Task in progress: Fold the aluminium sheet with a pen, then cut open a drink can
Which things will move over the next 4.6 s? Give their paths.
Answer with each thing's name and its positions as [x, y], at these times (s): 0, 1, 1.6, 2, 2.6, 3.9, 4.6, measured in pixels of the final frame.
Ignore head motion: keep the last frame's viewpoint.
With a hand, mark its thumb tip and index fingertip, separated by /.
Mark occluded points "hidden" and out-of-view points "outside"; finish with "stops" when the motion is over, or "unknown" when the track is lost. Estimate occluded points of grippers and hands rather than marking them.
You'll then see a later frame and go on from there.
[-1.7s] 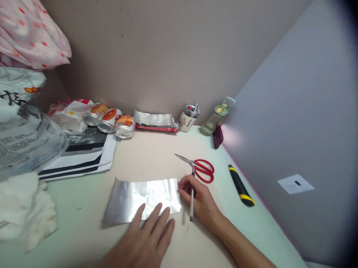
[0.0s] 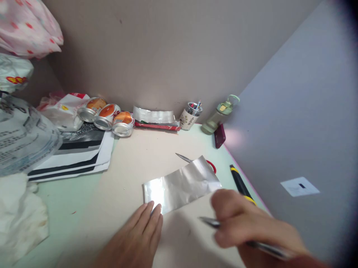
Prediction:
flat silver aluminium sheet: [180, 186] [173, 190] stops
clear pen with black grip: [246, 240] [214, 180] [206, 197] [203, 202] [203, 205] stops
right hand: [311, 259]/[219, 244] [207, 170]/[204, 175] [187, 191]/[190, 198] [182, 198]/[186, 206] stops

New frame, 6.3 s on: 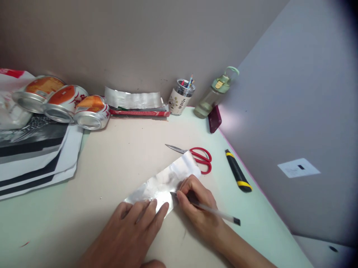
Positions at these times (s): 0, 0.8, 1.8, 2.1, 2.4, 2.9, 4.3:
left hand: [156, 254]/[164, 213] [152, 254]/[164, 211] [152, 244]/[170, 205] [151, 243]/[170, 205] [151, 243]/[169, 206] [150, 243]/[168, 205] [154, 244]/[169, 205]

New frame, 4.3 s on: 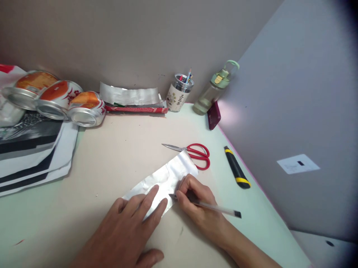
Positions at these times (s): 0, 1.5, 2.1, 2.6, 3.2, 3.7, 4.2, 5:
flat silver aluminium sheet: [161, 186] [160, 187] [161, 186] [163, 207] [155, 229] [150, 227] [149, 228] [149, 232]
clear pen with black grip: [205, 205] [206, 204] [212, 198] outside [209, 234] [171, 210] [169, 213] [166, 213]
left hand: [151, 241]/[166, 202] [152, 242]/[167, 202] [153, 241]/[167, 203] [150, 228]/[148, 204] [143, 237]/[144, 189] [142, 242]/[143, 180] [144, 243]/[144, 180] [142, 248]/[144, 182]
right hand: [179, 192]/[186, 201] [180, 192]/[188, 202] [184, 184]/[192, 194] [189, 267]/outside [165, 251]/[169, 244] [144, 209]/[145, 213] [142, 206]/[145, 213] [139, 214]/[143, 220]

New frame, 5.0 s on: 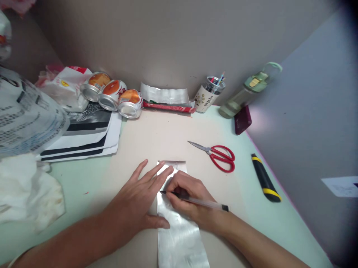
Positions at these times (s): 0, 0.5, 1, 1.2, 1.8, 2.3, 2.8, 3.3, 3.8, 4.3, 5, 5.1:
flat silver aluminium sheet: [176, 214] [176, 216] [177, 218] [177, 219] [178, 217] [181, 190] [178, 193] [177, 190] [173, 187] stops
clear pen with black grip: [194, 200] [195, 201] [196, 200] [197, 199] outside [224, 252] [204, 189] [238, 188] [229, 232] [222, 228] stops
left hand: [166, 227]/[174, 170] [166, 225]/[174, 171] [167, 222]/[174, 171] [167, 222]/[174, 171] [168, 221]/[174, 172] [157, 220]/[161, 189] [166, 228]/[166, 238] [163, 229]/[184, 190] [168, 235]/[184, 185] stops
right hand: [169, 195]/[174, 201] [170, 202]/[174, 205] [173, 203]/[177, 208] [174, 205]/[178, 209] [198, 247]/[182, 252] [215, 221]/[210, 227] [186, 179]/[183, 169] [213, 166]/[198, 160] [198, 216]/[197, 222] [193, 207]/[193, 215] stops

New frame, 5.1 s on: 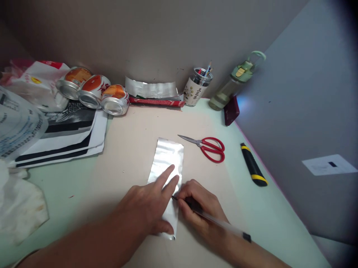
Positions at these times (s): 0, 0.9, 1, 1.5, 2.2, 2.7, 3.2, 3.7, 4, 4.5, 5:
clear pen with black grip: [210, 217] [210, 216] [212, 216] [212, 218] [210, 219] [220, 220] [214, 224] [215, 226] [216, 228] [216, 232] [213, 234]
left hand: [161, 227]/[177, 180] [162, 229]/[177, 181] [160, 228]/[177, 182] [161, 228]/[177, 179] [160, 224]/[176, 180] [171, 225]/[178, 180] [172, 225]/[176, 178] [172, 224]/[175, 178] [170, 222]/[175, 178] [172, 220]/[176, 178] [172, 216]/[175, 178]
right hand: [181, 199]/[182, 207] [181, 200]/[184, 209] [182, 201]/[185, 210] [181, 203]/[185, 213] [182, 202]/[184, 210] [186, 202]/[189, 211] [185, 204]/[185, 213] [185, 204]/[187, 214] [185, 207]/[189, 219] [183, 210]/[188, 223] [180, 216]/[186, 229]

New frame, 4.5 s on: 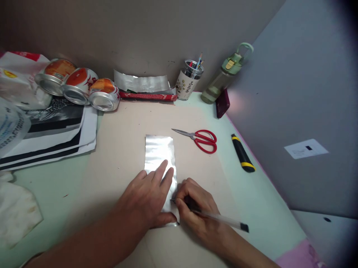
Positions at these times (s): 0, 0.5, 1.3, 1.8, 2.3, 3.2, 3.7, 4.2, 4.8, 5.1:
clear pen with black grip: [209, 214] [207, 216] [213, 208] [212, 209] [216, 209] [214, 203] [213, 207] [212, 206] [215, 205] [216, 193]
right hand: [179, 198]/[184, 209] [177, 204]/[182, 215] [185, 192]/[187, 201] [184, 195]/[188, 204] [187, 204]/[193, 211] [186, 194]/[190, 202] [185, 192]/[187, 200] [184, 196]/[188, 204] [189, 204]/[195, 211] [188, 192]/[193, 200]

